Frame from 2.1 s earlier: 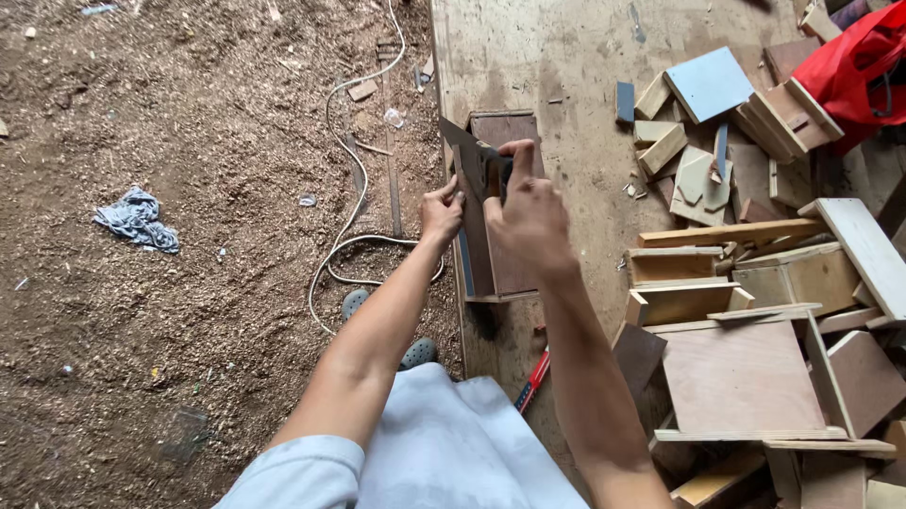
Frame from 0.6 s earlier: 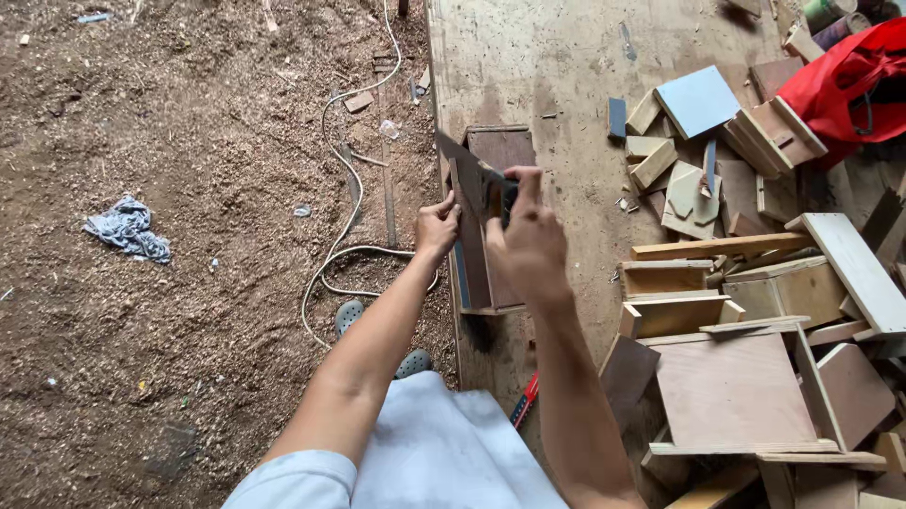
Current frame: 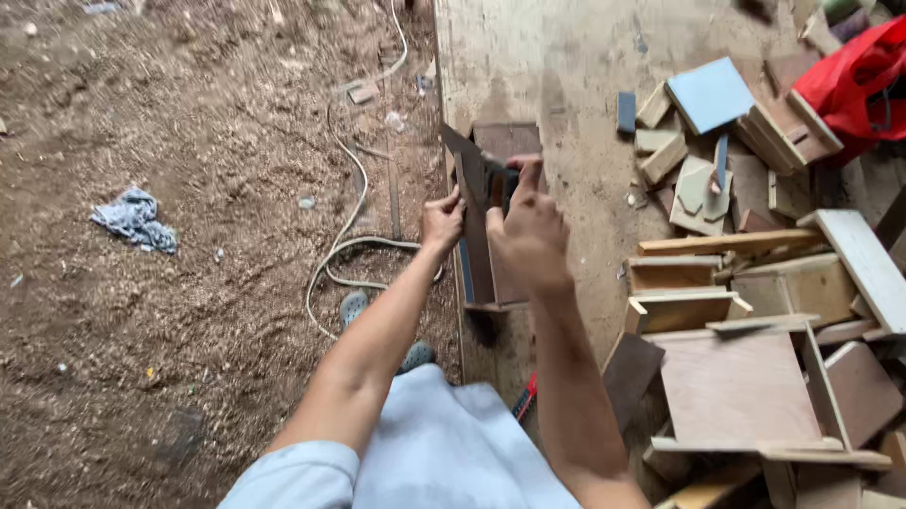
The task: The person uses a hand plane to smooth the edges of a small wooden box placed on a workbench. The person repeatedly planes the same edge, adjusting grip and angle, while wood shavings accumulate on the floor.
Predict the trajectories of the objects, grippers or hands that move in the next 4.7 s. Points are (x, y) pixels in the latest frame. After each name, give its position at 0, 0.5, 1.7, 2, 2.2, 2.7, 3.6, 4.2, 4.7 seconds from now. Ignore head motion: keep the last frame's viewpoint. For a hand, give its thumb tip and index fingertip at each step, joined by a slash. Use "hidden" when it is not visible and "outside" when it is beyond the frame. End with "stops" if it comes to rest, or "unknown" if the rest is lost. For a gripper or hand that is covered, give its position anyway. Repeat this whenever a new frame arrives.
hand saw with black handle: (478, 173) (481, 172) (516, 196) (478, 163) (481, 168) stops
left hand: (461, 206)/(459, 194) (461, 202)/(460, 188) (463, 200)/(459, 185) (461, 202)/(456, 185) (460, 201)/(454, 184) (457, 203)/(451, 186) (460, 188)/(454, 180) stops
right hand: (501, 214)/(522, 175) (499, 202)/(515, 159) (550, 240)/(580, 170) (492, 205)/(512, 152) (504, 201)/(519, 146) (491, 201)/(511, 156) (485, 190)/(502, 149) (484, 169)/(493, 154) (496, 189)/(500, 178)

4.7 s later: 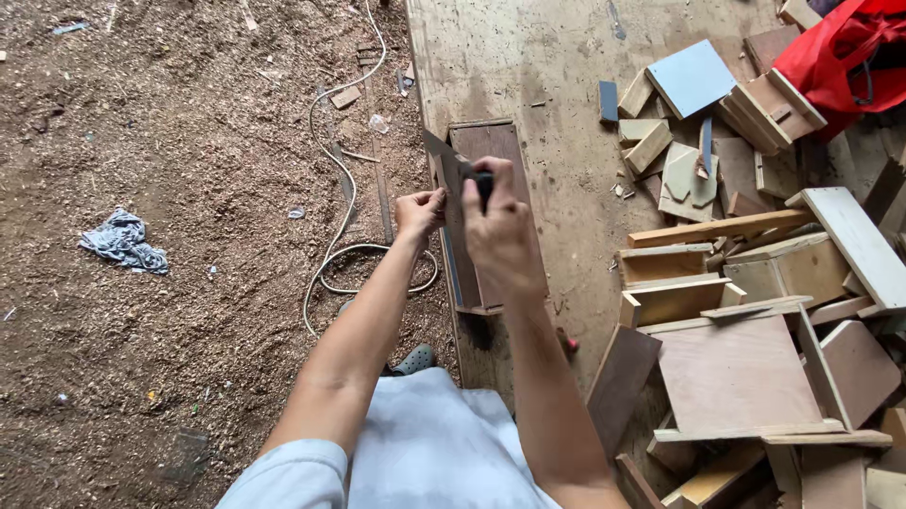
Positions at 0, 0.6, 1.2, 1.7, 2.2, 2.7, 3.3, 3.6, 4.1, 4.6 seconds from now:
hand saw with black handle: (457, 173) (470, 179) (498, 226) (475, 177) (468, 177) (493, 198) (473, 167) (481, 167) (472, 164) (468, 165)
left hand: (445, 191)/(449, 196) (440, 182)/(442, 182) (440, 167)/(439, 167) (437, 167)/(438, 170) stops
right hand: (477, 188)/(480, 176) (483, 179)/(492, 167) (526, 251)/(526, 233) (482, 191)/(490, 179) (481, 196)/(486, 181) (504, 209)/(512, 194) (477, 211)/(499, 166) (490, 204)/(503, 150) (488, 191)/(498, 143) (486, 207)/(498, 162)

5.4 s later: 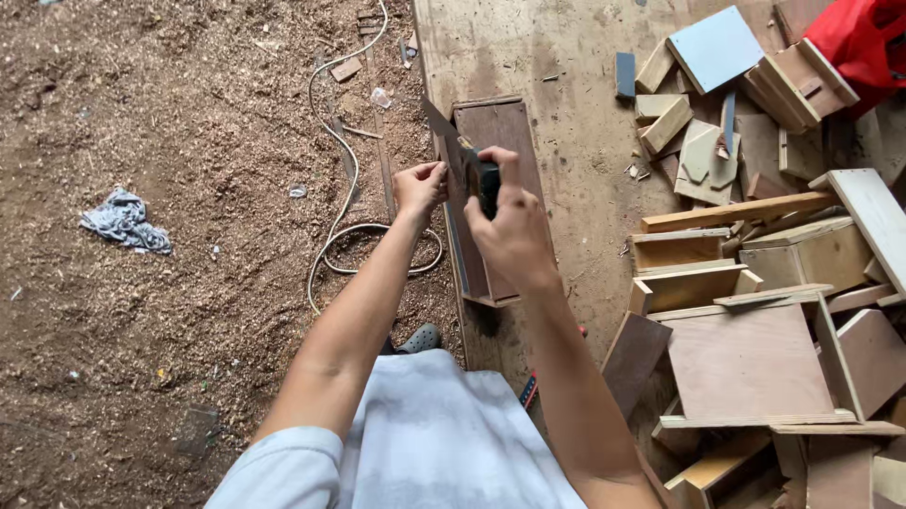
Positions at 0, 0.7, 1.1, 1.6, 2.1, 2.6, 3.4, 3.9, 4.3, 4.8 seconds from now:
hand saw with black handle: (464, 158) (508, 208) (471, 169) (461, 159) (468, 164) (458, 163) (506, 216) (481, 184) (468, 169) (465, 161)
long dark brown wooden box: (495, 201) (497, 201) (497, 202) (493, 204) (499, 207) (496, 214) (505, 217) stops
right hand: (478, 204)/(493, 165) (555, 232)/(565, 190) (497, 207)/(506, 148) (484, 189)/(490, 144) (497, 193)/(504, 146) (485, 203)/(492, 156) (540, 254)/(551, 193) (505, 216)/(520, 156) (497, 194)/(500, 147) (474, 216)/(497, 166)

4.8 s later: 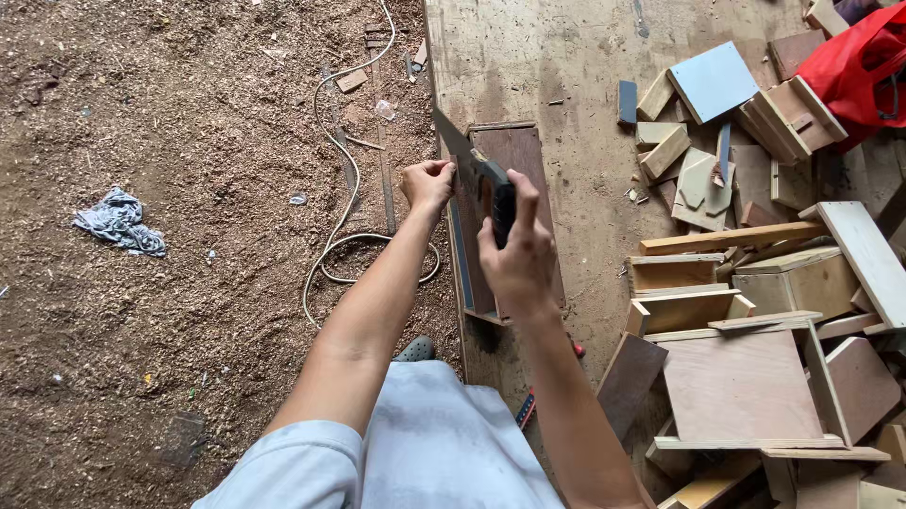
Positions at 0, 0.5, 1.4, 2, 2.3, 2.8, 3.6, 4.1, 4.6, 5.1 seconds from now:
hand saw with black handle: (478, 173) (525, 232) (480, 187) (503, 209) (510, 226) (506, 220) (480, 191) (503, 197) (469, 167) (511, 191)
right hand: (483, 226)/(511, 178) (561, 285)/(574, 203) (492, 206)/(509, 169) (527, 221)/(543, 198) (535, 249)/(553, 218) (536, 246)/(552, 215) (488, 212)/(503, 168) (512, 211)/(527, 165) (472, 198)/(493, 163) (540, 220)/(554, 168)

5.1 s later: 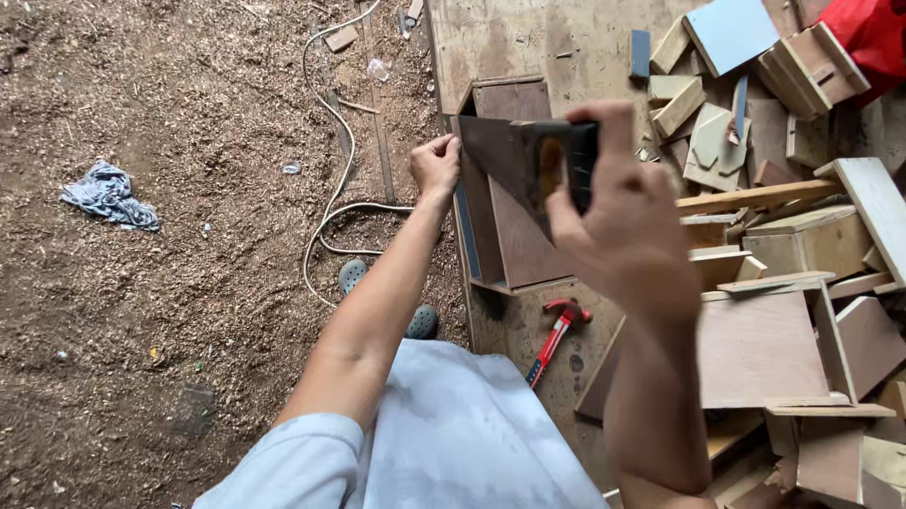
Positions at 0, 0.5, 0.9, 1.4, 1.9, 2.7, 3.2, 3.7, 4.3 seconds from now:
hand saw with black handle: (529, 163) (512, 155) (476, 145) (481, 143) (469, 137) (479, 142) (475, 149) (478, 144) (474, 141)
right hand: (561, 195)/(578, 136) (539, 184)/(558, 126) (493, 158)/(510, 98) (512, 172)/(526, 113) (489, 179)/(499, 132) (498, 164)/(517, 116) (492, 161)/(513, 104) (508, 174)/(524, 118) (501, 176)/(516, 124)

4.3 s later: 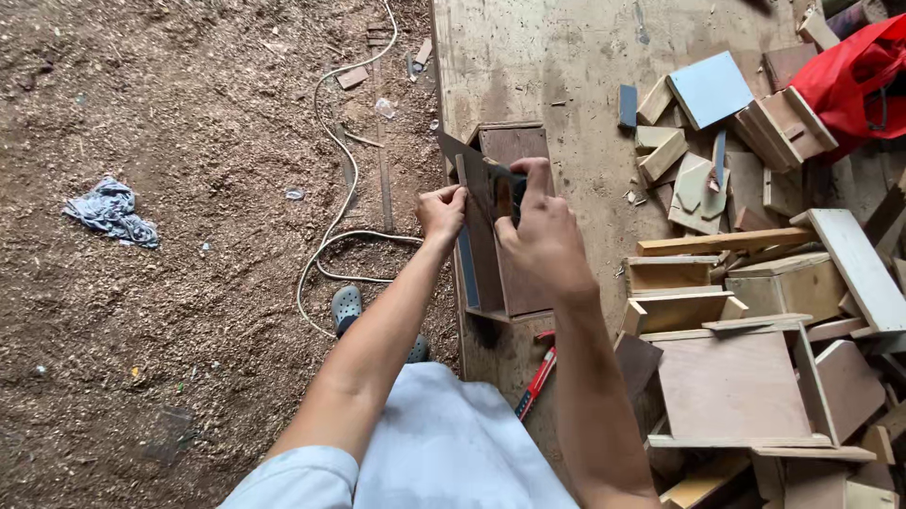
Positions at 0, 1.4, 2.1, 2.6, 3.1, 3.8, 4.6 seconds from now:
hand saw with black handle: (486, 184) (528, 208) (484, 176) (523, 199) (509, 193) (489, 191) (510, 195)
long dark brown wooden box: (508, 222) (508, 214) (501, 215) (512, 213) (506, 219) (514, 233) (523, 235)
left hand: (465, 190)/(461, 186) (463, 184)/(461, 185) (459, 188)/(459, 187) (466, 194)/(462, 186) (461, 196)/(458, 189) (496, 278)/(488, 256) (548, 315)/(571, 277)
right hand: (509, 216)/(525, 171) (549, 229)/(575, 174) (498, 207)/(516, 166) (553, 227)/(566, 178) (522, 218)/(541, 170) (492, 217)/(513, 177) (510, 225)/(549, 181)

